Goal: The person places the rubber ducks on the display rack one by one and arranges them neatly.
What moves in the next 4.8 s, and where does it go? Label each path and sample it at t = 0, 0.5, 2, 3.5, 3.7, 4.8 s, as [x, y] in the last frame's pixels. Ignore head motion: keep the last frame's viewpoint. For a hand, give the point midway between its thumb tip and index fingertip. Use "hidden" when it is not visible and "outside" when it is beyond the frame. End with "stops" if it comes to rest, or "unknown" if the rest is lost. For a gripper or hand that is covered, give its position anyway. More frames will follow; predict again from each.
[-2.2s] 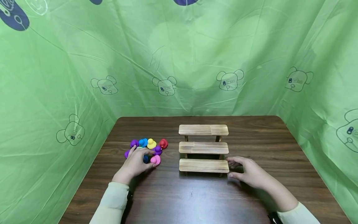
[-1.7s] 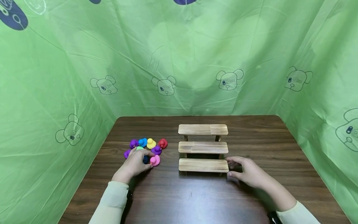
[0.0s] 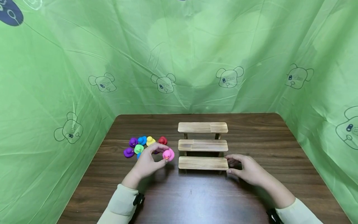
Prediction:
pink rubber duck: [168, 154] [183, 160] [219, 163] stops
left hand: [166, 157] [183, 163] [220, 166] [221, 166] [220, 166] [194, 156]

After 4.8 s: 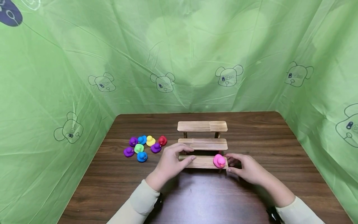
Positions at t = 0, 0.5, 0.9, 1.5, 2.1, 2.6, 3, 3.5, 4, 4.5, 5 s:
purple rubber duck: [156, 148] [156, 148] [156, 148] [156, 148] [156, 147] [156, 147] [157, 148] [157, 147] [158, 145] [161, 145] [170, 149]
left hand: [193, 155] [164, 143] [157, 143] [157, 146] [158, 150] [158, 148] [158, 149] [157, 148] [158, 145] [161, 146] [169, 151]

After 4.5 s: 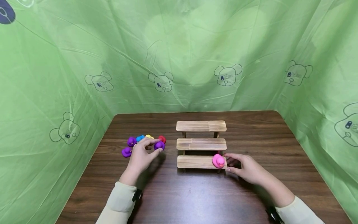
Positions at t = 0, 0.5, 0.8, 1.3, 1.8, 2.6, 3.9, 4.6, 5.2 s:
purple rubber duck: [159, 146] [168, 150] [172, 153] [180, 157] [189, 161] [197, 162] [203, 162] stops
left hand: [159, 146] [168, 151] [172, 154] [180, 159] [189, 163] [199, 164] [206, 164] [201, 161] [174, 142]

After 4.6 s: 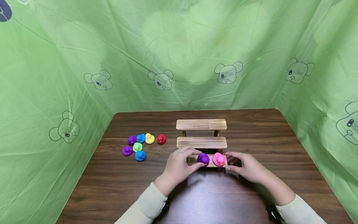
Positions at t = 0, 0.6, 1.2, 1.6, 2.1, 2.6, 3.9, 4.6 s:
left hand: [201, 160] [174, 141] [159, 134] [160, 136] stops

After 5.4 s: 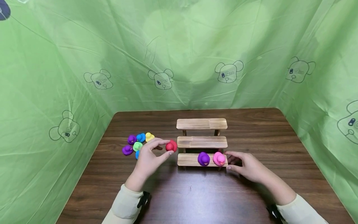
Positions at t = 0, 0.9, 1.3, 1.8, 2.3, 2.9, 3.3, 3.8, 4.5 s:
red rubber duck: [172, 146] [184, 158] stops
left hand: [170, 148] [185, 159] [185, 161] [187, 162] [185, 160] [159, 147] [139, 142] [136, 143] [136, 146]

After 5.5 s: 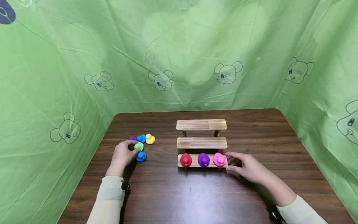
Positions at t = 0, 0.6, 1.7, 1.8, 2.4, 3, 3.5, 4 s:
light green rubber duck: [139, 147] [139, 145] [149, 138] [153, 137] [172, 136] [191, 136] [203, 140] [213, 141]
left hand: [136, 146] [136, 145] [148, 137] [152, 136] [171, 136] [190, 137] [204, 141] [216, 142]

